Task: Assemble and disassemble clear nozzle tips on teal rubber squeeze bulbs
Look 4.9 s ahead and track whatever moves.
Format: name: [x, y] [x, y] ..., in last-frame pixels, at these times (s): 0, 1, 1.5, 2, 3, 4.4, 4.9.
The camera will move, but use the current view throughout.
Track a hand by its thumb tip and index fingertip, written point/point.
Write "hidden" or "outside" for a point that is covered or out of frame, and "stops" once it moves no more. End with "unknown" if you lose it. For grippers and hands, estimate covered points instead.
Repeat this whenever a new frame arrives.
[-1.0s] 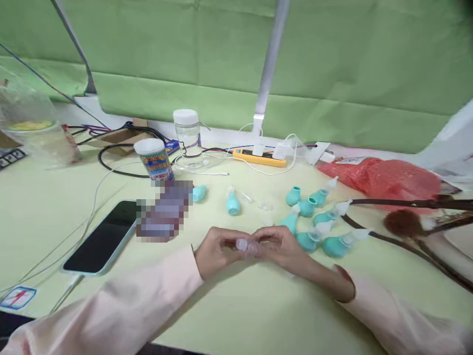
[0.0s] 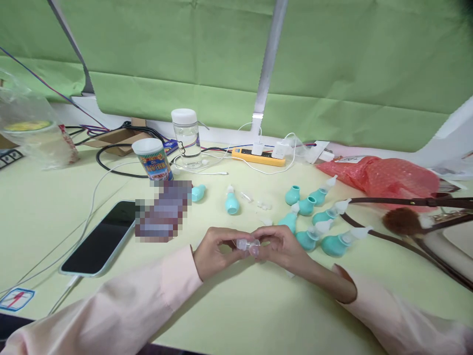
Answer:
teal rubber bulb: [197, 193] [197, 193] [197, 193] [197, 193] [198, 192] [240, 239] [234, 229]
clear plastic nozzle collar: [248, 247] [269, 220] [285, 219] [306, 201] [368, 201] [266, 232] [260, 234]
white soft nozzle tip: hidden hidden [209, 246] [235, 238] [239, 236] hidden hidden
left hand: [252, 252]/[256, 243] [233, 227]/[242, 213] [211, 250]/[213, 241] [234, 239]/[239, 241] [203, 200]/[209, 189] [240, 244]/[244, 226] [236, 228]/[243, 218]
right hand: [250, 254]/[248, 249] [268, 227]/[270, 218] [280, 220]/[281, 215] [302, 201]/[301, 191] [358, 183]/[349, 181] [264, 234]/[264, 225] [261, 241]/[255, 230]

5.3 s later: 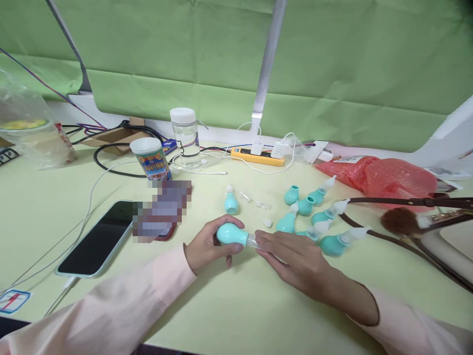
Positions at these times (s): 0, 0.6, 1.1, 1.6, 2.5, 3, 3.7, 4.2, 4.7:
teal rubber bulb: [231, 235] [233, 238] [233, 242] [232, 242] [219, 235] [221, 242] [224, 247] [220, 231] [212, 209]
clear plastic nozzle collar: [253, 241] [258, 241] [258, 243] [257, 243] [238, 230] [243, 243] [246, 248] [238, 228] [219, 201]
white soft nozzle tip: hidden hidden hidden hidden [250, 229] [254, 240] [256, 244] [247, 223] [223, 196]
left hand: [244, 248]/[242, 230] [248, 249]/[242, 233] [245, 250]/[242, 235] [247, 252]/[247, 236] [236, 235]/[235, 232] [240, 248]/[241, 244] [244, 252]/[245, 250] [240, 235]/[236, 225] [221, 208]/[218, 200]
right hand: [267, 252]/[250, 245] [257, 251]/[254, 236] [254, 253]/[253, 238] [253, 253]/[251, 236] [259, 235]/[249, 224] [263, 243]/[254, 243] [264, 248]/[254, 247] [282, 221]/[271, 204] [271, 227]/[262, 215]

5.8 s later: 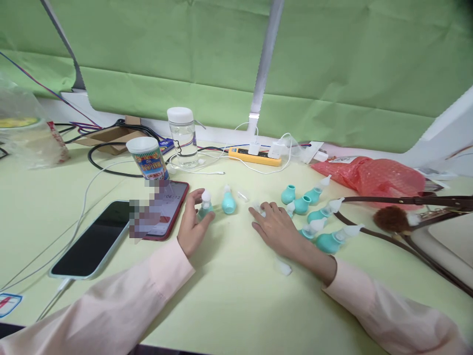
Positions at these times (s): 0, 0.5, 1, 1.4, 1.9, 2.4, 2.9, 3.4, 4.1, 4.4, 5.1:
clear plastic nozzle collar: [257, 206] [252, 207] [249, 214] [246, 221] [252, 212] [244, 234] [246, 238] [245, 237] [242, 242] stops
left hand: [214, 212]/[205, 191] [209, 211]/[198, 192] [235, 247]/[242, 246] [239, 251]/[249, 236] [239, 249]/[250, 234] [232, 233]/[239, 227] [242, 242]/[243, 241] [243, 243]/[246, 238] [241, 252]/[245, 238] [243, 248]/[245, 235] [237, 247]/[242, 235]
right hand: [255, 222]/[251, 209] [258, 219]/[248, 213] [250, 233]/[237, 228] [248, 226]/[241, 216] [253, 221]/[247, 210] [248, 242]/[246, 237] [246, 246]/[242, 240] [244, 247]/[243, 240] [244, 243]/[250, 244] [243, 246]/[250, 241] [305, 193]/[303, 187]

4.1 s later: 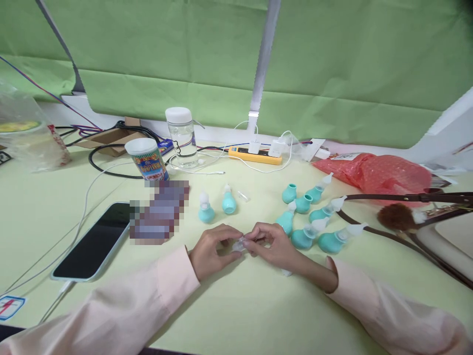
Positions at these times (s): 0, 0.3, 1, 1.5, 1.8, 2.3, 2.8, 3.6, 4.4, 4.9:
teal rubber bulb: [303, 204] [303, 204] [303, 204] [303, 208] [304, 208] [275, 217] [250, 253] [259, 241] stops
clear plastic nozzle collar: [239, 245] [237, 242] [235, 243] [236, 241] [235, 241] [233, 234] [231, 228] [230, 229] [232, 236] [231, 239]
left hand: [241, 253]/[246, 238] [243, 249]/[246, 235] [237, 248]/[242, 236] [237, 246]/[241, 234] [237, 247]/[241, 234] [237, 239]/[239, 224] [234, 235]/[235, 220] [233, 231]/[234, 230] [238, 238]/[237, 236] [238, 244]/[238, 240]
right hand: [245, 244]/[250, 244] [243, 246]/[250, 242] [306, 192]/[304, 185] [296, 202]/[295, 205] [298, 203]/[322, 218] [285, 220]/[279, 224] [251, 262]/[242, 234] [254, 246]/[259, 246] [248, 248]/[258, 247] [246, 260]/[262, 252]

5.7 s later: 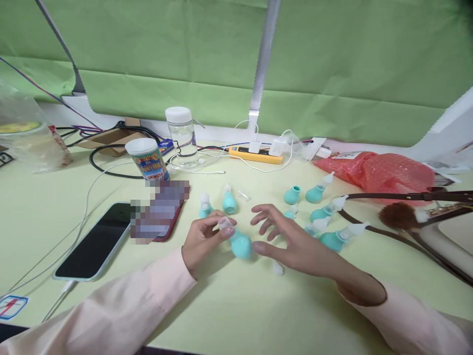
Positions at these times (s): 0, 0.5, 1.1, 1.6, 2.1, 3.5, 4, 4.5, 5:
teal rubber bulb: [241, 246] [229, 247] [225, 248] [222, 251] [224, 253] [221, 233] stops
clear plastic nozzle collar: [226, 227] [229, 228] [236, 239] [236, 243] [238, 246] [225, 229] [223, 223] stops
white soft nozzle tip: [262, 224] [262, 224] [256, 223] [249, 239] [249, 242] [227, 225] [223, 216] stops
white soft nozzle tip: [277, 267] [277, 267] [277, 267] [277, 267] [277, 267] [275, 259] [268, 251] [256, 231] [256, 231]
left hand: [236, 229]/[237, 229] [240, 231]/[238, 225] [243, 246]/[242, 243] [244, 250]/[242, 248] [245, 253]/[244, 250] [229, 232]/[231, 221] [225, 231]/[224, 212] [226, 245]/[227, 231] [230, 254]/[239, 258]
right hand: [255, 246]/[252, 217] [266, 227]/[261, 215] [256, 229]/[250, 222] [252, 252]/[255, 243] [252, 254]/[259, 245] [268, 263]/[271, 253] [272, 249]/[260, 252] [284, 222]/[269, 219] [293, 227]/[283, 234]

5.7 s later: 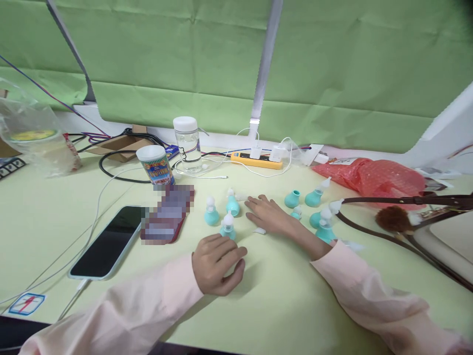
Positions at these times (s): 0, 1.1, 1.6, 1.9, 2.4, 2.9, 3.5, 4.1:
clear plastic nozzle collar: [246, 199] [282, 188] [269, 291] [261, 284] [299, 192] [264, 261] [259, 262] [258, 246]
teal bulb with nozzle: [330, 239] [330, 239] [336, 283] [331, 274] [323, 262] stops
right hand: [248, 213]/[244, 206] [284, 195]/[279, 192] [273, 300]/[263, 288] [266, 285]/[256, 276] [293, 198]/[291, 191] [263, 263]/[259, 257] [260, 268]/[261, 270] [255, 261]/[262, 252]

